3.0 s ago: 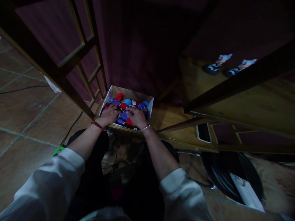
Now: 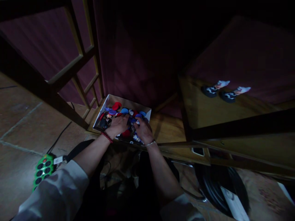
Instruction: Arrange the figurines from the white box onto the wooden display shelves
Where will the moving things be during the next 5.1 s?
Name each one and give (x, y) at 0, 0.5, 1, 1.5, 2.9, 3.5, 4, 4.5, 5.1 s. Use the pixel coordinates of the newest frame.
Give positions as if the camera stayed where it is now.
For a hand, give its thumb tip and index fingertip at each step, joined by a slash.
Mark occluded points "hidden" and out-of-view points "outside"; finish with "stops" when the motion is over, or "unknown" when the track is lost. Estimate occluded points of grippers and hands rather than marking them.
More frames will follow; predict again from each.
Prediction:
left hand: (128, 124)/(129, 117) (125, 122)/(127, 117) (123, 123)/(124, 120) (123, 120)/(122, 116) (123, 127)/(124, 123) (129, 130)/(127, 123) (127, 123)/(128, 118) (111, 119)/(114, 118) (104, 124)/(107, 120)
right hand: (135, 123)/(134, 118) (135, 127)/(136, 121) (133, 127)/(133, 120) (133, 129)/(133, 123) (134, 128)/(135, 122) (137, 129)/(136, 122) (135, 128)/(134, 122) stops

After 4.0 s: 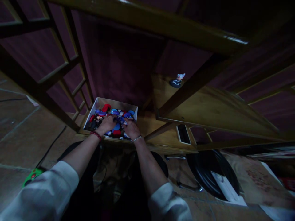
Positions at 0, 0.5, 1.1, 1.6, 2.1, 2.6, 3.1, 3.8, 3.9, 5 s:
left hand: (116, 121)/(117, 117) (100, 119)/(104, 118) (94, 124)/(98, 121) (96, 123)/(100, 118) (100, 119)/(104, 114) (104, 118)/(105, 113) (114, 123)/(117, 120) (114, 121)/(115, 112) (114, 121)/(115, 112) (111, 117)/(114, 112)

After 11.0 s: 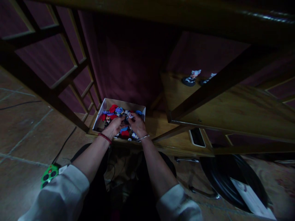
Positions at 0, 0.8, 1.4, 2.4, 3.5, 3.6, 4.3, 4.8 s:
white-haired figurine with black base: (128, 118) (126, 132) (123, 137) (124, 127) (118, 123) (119, 122) (121, 123) (121, 136)
left hand: (125, 118)/(126, 118) (123, 131)/(122, 130) (121, 136)/(120, 134) (117, 130)/(116, 129) (111, 127)/(112, 126) (111, 127)/(113, 126) (113, 126)/(114, 126) (119, 136)/(119, 135)
right hand: (129, 119)/(127, 115) (127, 132)/(124, 125) (125, 136)/(123, 128) (125, 127)/(122, 118) (120, 126)/(114, 116) (121, 125)/(115, 115) (122, 125)/(118, 116) (124, 137)/(118, 131)

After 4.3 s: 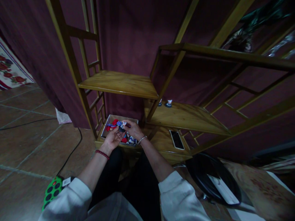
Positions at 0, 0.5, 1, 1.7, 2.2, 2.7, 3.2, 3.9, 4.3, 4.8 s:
white-haired figurine with black base: (123, 126) (123, 137) (125, 137) (125, 136) (124, 136) (125, 135) (125, 136) (128, 142) (127, 138) (126, 131)
left hand: (119, 128)/(120, 127) (121, 137)/(121, 136) (121, 137)/(123, 136) (122, 137)/(123, 136) (122, 136)/(122, 135) (123, 137)/(123, 135) (122, 136)/(123, 136) (126, 141)/(127, 138) (125, 138)/(125, 136) (124, 131)/(124, 130)
right hand: (124, 127)/(121, 122) (125, 137)/(121, 133) (126, 136)/(124, 132) (125, 136)/(123, 133) (124, 136)/(123, 133) (125, 136)/(123, 133) (126, 136)/(123, 133) (129, 140)/(127, 136) (128, 138)/(126, 133) (127, 131)/(125, 126)

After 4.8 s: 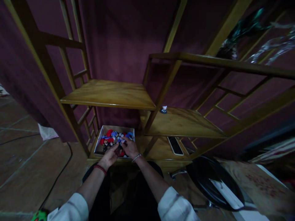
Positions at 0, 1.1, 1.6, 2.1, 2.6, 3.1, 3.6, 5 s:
white-haired figurine with black base: (122, 144) (121, 136) stops
left hand: (119, 143)/(119, 143) (116, 137)/(117, 137) stops
right hand: (123, 144)/(121, 138) (121, 138)/(120, 134) stops

